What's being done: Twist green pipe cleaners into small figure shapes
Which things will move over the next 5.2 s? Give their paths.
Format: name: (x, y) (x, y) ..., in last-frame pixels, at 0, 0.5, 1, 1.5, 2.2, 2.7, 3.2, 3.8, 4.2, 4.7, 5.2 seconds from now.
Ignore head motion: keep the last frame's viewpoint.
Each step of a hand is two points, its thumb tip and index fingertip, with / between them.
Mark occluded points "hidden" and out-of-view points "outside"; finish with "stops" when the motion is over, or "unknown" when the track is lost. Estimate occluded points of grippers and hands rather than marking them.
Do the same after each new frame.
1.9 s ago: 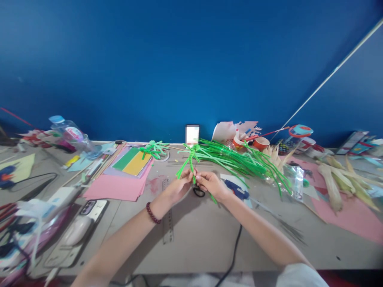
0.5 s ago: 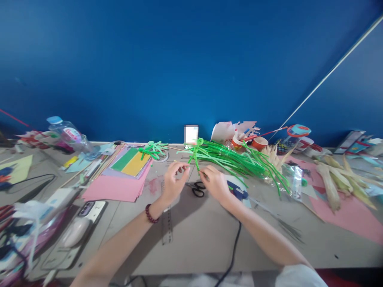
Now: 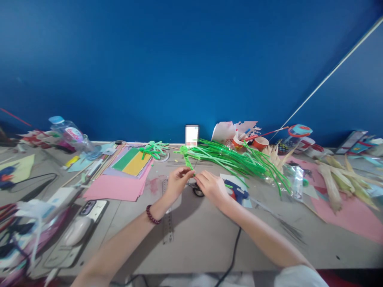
green pipe cleaner figure: (187, 162) (186, 163) (191, 162) (187, 163) (189, 163) (190, 161) (190, 163) (196, 159) (186, 163) (190, 164) (200, 158)
left hand: (195, 172)/(192, 172) (193, 174)/(193, 173) (195, 172)/(193, 171) (194, 173)/(193, 174) (195, 173)/(197, 173) (196, 175)/(192, 177) (195, 174)/(193, 175) (195, 172)/(194, 170) (194, 173)/(192, 173) (195, 176)/(194, 177) (201, 178)/(198, 177)
right hand: (197, 178)/(196, 182) (197, 175)/(196, 182) (195, 175)/(196, 180) (196, 176)/(194, 182) (195, 175)/(196, 183) (195, 178)/(196, 185) (195, 176)/(196, 184) (201, 171)/(201, 174) (196, 176)/(194, 181) (194, 177)/(195, 183) (199, 173)/(199, 177)

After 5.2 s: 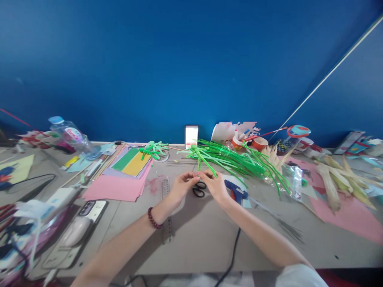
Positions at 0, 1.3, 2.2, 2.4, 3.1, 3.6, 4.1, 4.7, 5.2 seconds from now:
left hand: (200, 178)/(197, 178) (199, 178)/(197, 176) (196, 177)/(196, 182) (198, 177)/(197, 179) (195, 173)/(195, 180) (195, 173)/(197, 179) (195, 174)/(196, 179) (194, 173)/(195, 181) (196, 178)/(196, 177)

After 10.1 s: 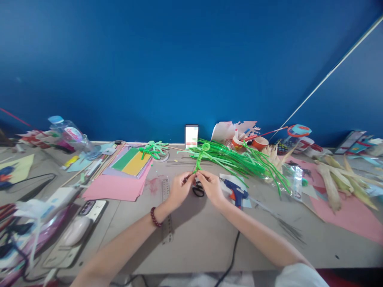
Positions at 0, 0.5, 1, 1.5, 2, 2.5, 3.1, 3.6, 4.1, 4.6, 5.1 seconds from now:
left hand: (196, 175)/(198, 179) (197, 176)/(197, 181) (189, 174)/(190, 169) (195, 177)/(196, 176) (197, 175)/(196, 180) (199, 176)/(198, 178) (196, 174)/(195, 181) (196, 174)/(199, 182) (198, 176)/(198, 176) (198, 177)/(199, 181) (193, 172)/(196, 174)

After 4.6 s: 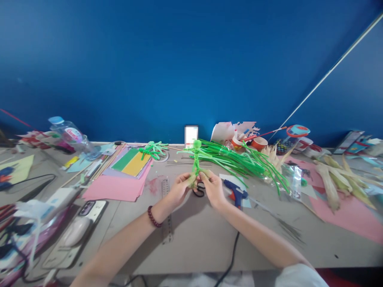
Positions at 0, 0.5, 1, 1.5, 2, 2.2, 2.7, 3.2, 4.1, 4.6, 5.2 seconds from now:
left hand: (198, 177)/(198, 181) (192, 172)/(196, 174) (194, 172)/(190, 171) (199, 179)/(196, 179) (197, 174)/(197, 180) (197, 176)/(195, 183) (198, 179)/(197, 177) (198, 173)/(196, 183) (198, 176)/(200, 183) (198, 174)/(199, 182) (198, 173)/(198, 182)

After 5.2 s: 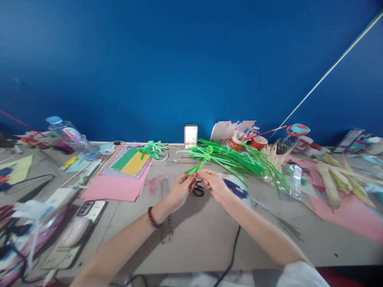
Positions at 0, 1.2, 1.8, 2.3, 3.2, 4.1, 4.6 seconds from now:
green pipe cleaner figure: (202, 163) (196, 164) (194, 163) (193, 167) (190, 167) (187, 172) (185, 174)
left hand: (197, 173)/(197, 181) (196, 174)/(196, 175) (192, 173)/(190, 178) (181, 169)/(182, 163) (193, 172)/(190, 173) (193, 176)/(192, 176) (190, 180)/(192, 179)
right hand: (197, 171)/(199, 178) (196, 174)/(195, 177) (199, 177)/(201, 182) (196, 180)/(197, 184) (194, 177)/(195, 184) (195, 178)/(194, 182) (192, 180)/(191, 185)

